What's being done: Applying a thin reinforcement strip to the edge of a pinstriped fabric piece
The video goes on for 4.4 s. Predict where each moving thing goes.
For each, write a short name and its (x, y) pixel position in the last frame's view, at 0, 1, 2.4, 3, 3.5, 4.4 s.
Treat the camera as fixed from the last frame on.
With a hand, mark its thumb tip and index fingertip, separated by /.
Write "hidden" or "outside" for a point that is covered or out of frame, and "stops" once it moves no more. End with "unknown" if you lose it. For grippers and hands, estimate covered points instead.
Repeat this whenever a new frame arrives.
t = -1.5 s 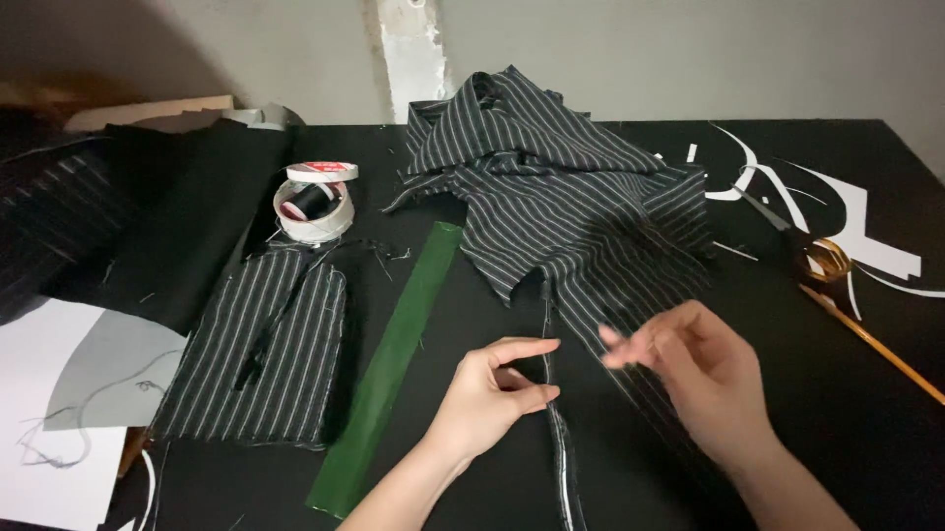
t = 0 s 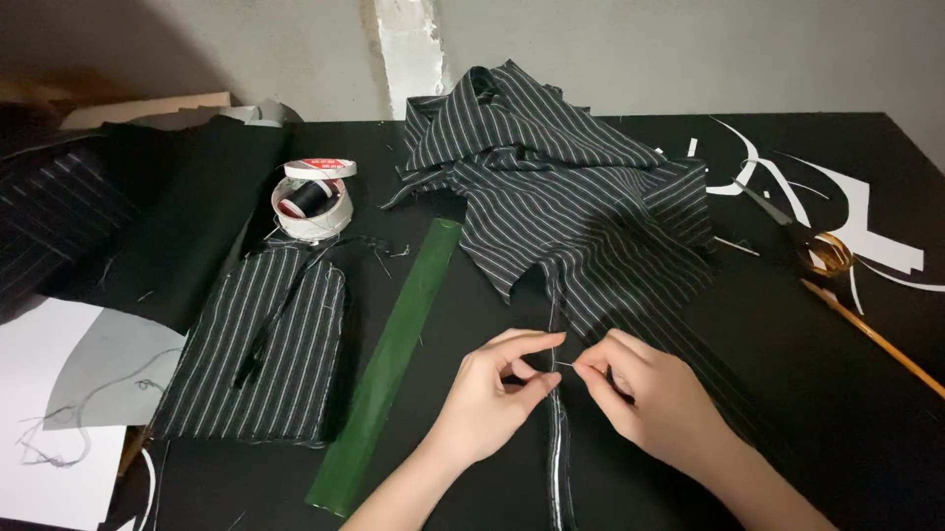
left hand: (553, 378)/(568, 342) (550, 379)/(570, 346) (573, 392)/(581, 344) stops
right hand: (585, 373)/(590, 387) (577, 372)/(572, 379) (664, 321)/(663, 314) (701, 293)/(707, 285) (583, 376)/(579, 388) (572, 382)/(582, 400)

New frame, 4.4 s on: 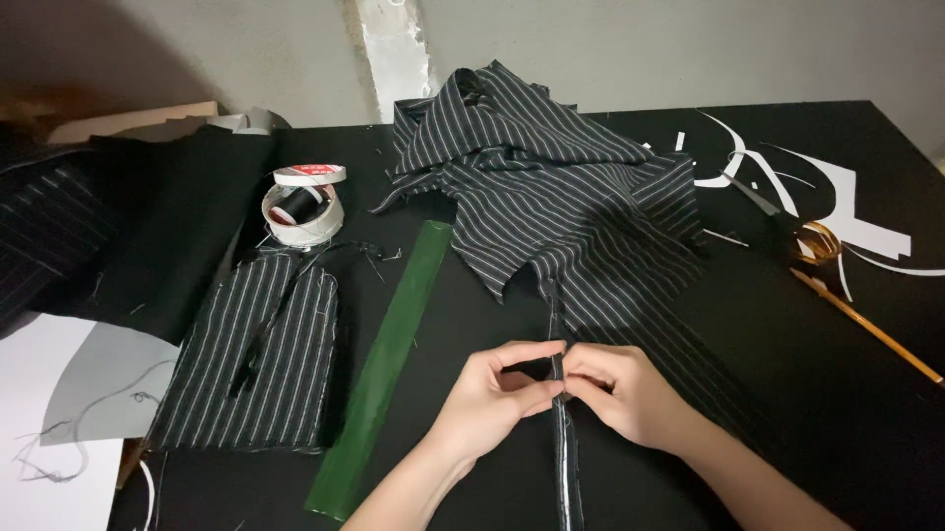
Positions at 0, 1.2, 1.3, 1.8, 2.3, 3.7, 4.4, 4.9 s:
narrow pinstriped fabric strip: (560, 404) (538, 391) (536, 391) (531, 392) (537, 391) (533, 359) (559, 395) (558, 404)
sewing needle with thread: hidden hidden hidden hidden hidden (541, 389) (603, 328) (561, 362)
left hand: (564, 388)/(566, 348) (536, 369)/(542, 330) (532, 367)/(536, 332) (524, 364)/(540, 344) (537, 363)/(541, 339) (545, 361)/(534, 330) (561, 378)/(558, 332) (563, 390)/(564, 340)
right hand: (565, 379)/(576, 396) (759, 262)/(754, 283) (812, 235)/(804, 259) (787, 243)/(784, 265) (656, 304)/(637, 285) (554, 390)/(566, 396) (617, 335)/(600, 334) (579, 376)/(575, 372)

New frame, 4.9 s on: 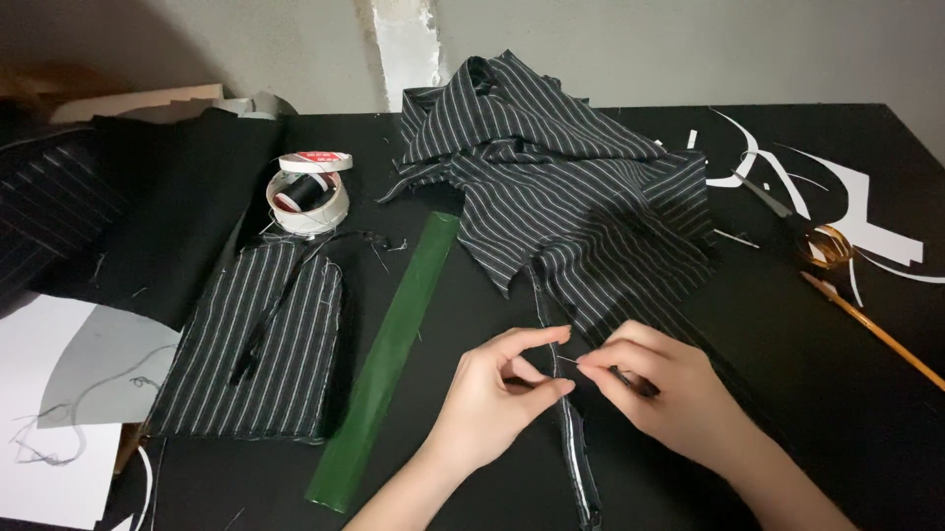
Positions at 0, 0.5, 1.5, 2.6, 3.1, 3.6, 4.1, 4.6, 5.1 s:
narrow pinstriped fabric strip: (564, 401) (564, 401) (566, 406) (568, 402) (589, 409) (577, 401) (577, 398) (572, 393) (567, 383)
sewing needle with thread: (569, 358) (567, 354) (567, 367) (583, 340) (598, 354) (614, 368) hidden hidden hidden
left hand: (570, 387)/(572, 337) (570, 387)/(578, 337) (562, 389)/(586, 351) (575, 386)/(579, 379) (599, 437)/(616, 376) (585, 430)/(592, 364) (584, 425)/(592, 367) (584, 412)/(591, 350) (579, 398)/(580, 337)
right hand: (587, 373)/(583, 369) (586, 372)/(578, 366) (583, 379)/(589, 397) (600, 350)/(588, 350) (575, 393)/(544, 373) (622, 368)/(633, 380) (762, 255)/(757, 256) (689, 280)/(688, 287) (595, 367)/(581, 371)

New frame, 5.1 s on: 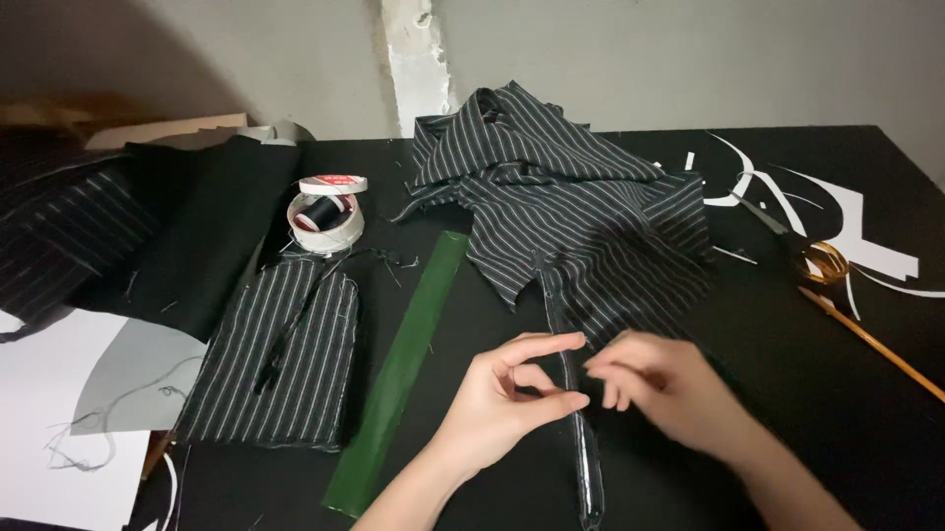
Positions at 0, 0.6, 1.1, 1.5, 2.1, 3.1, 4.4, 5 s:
narrow pinstriped fabric strip: (573, 386) (573, 395) (568, 398) (570, 419) (574, 423) (565, 417) (562, 404) (577, 415)
left hand: (585, 400)/(584, 344) (583, 405)/(586, 350) (578, 408)/(582, 358) (578, 408)/(581, 366) (582, 409)/(589, 373) (575, 408)/(572, 359) (564, 389)/(567, 347) (564, 399)/(587, 375)
right hand: (600, 373)/(586, 378) (582, 382)/(580, 404) (577, 385)/(578, 405) (579, 373)/(579, 412) (572, 375)/(601, 410) (594, 372)/(597, 374) (583, 383)/(581, 390) (580, 386)/(582, 401)

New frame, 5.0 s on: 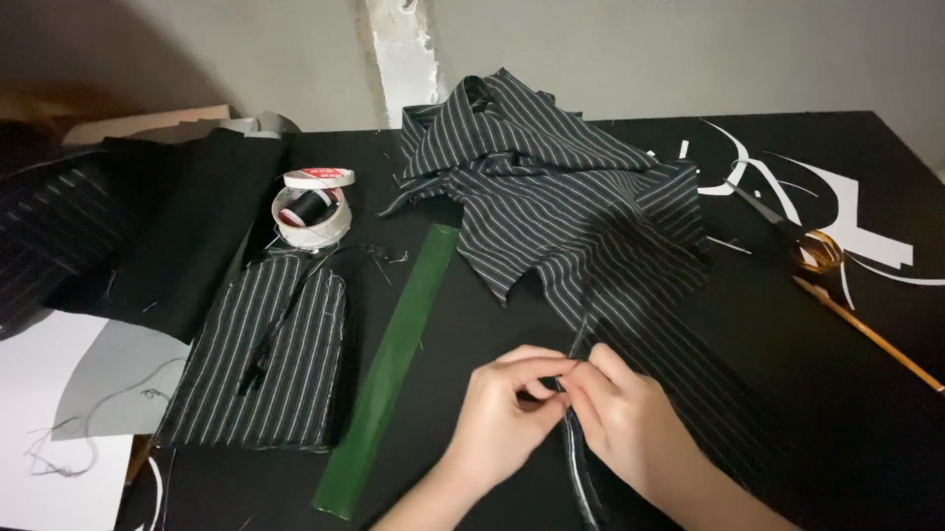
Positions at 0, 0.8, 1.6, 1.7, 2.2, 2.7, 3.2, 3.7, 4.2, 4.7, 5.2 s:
narrow pinstriped fabric strip: (570, 413) (573, 408) (573, 398) (574, 398) (563, 384) (564, 387) (559, 414) (558, 415) (560, 417) (548, 407) (551, 397)
left hand: (557, 397)/(580, 372) (575, 397)/(578, 352) (580, 419)/(586, 369) (579, 422)/(585, 371) (570, 397)/(569, 336) (571, 401)/(576, 345) (566, 403)/(570, 365) (565, 405)/(565, 363) (567, 405)/(565, 363) (552, 395)/(558, 349) (552, 381)/(554, 330)
right hand: (573, 384)/(576, 398) (595, 347)/(580, 334) (702, 275)/(706, 281) (706, 273)/(712, 272) (578, 379)/(569, 371) (571, 382)/(570, 386) (559, 391)/(558, 401) (564, 382)/(565, 388) (551, 400)/(546, 400) (734, 270)/(721, 286) (576, 376)/(577, 383)

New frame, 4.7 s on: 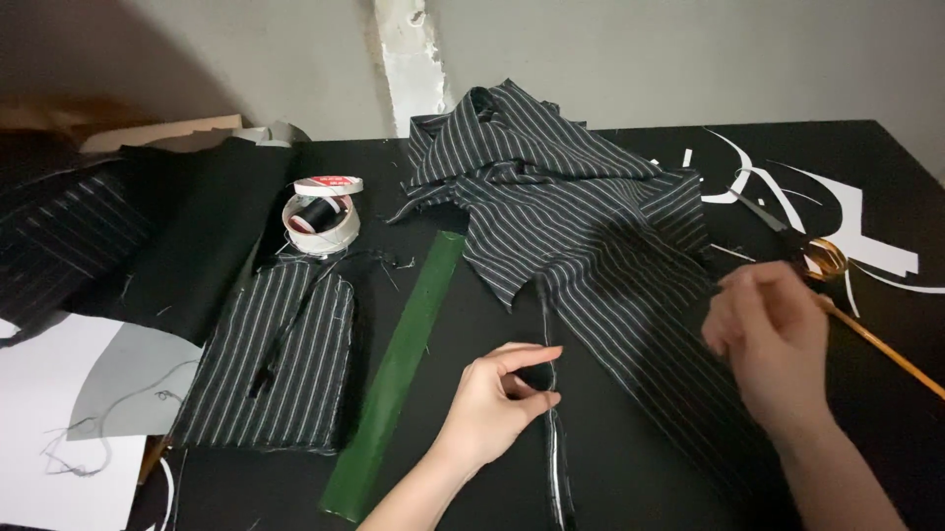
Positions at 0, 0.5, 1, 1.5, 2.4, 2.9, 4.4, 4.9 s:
narrow pinstriped fabric strip: (554, 412) (557, 401) (558, 403) (566, 408) (580, 401) (584, 405) (569, 391) (566, 396)
sewing needle with thread: hidden (562, 373) (563, 374) (557, 377) hidden hidden (575, 388) hidden
left hand: (557, 399)/(564, 354) (557, 385)/(559, 335) (559, 388)/(567, 342) (558, 392)/(580, 354) (586, 424)/(588, 360) (586, 430)/(595, 369) (574, 404)/(576, 342) (572, 407)/(577, 350)
right hand: (738, 277)/(725, 292) (582, 381)/(583, 388) (584, 381)/(580, 386) (576, 380)/(570, 389) (616, 391)/(590, 385) (591, 391)/(600, 405) (578, 386)/(578, 399) (574, 388)/(573, 398)

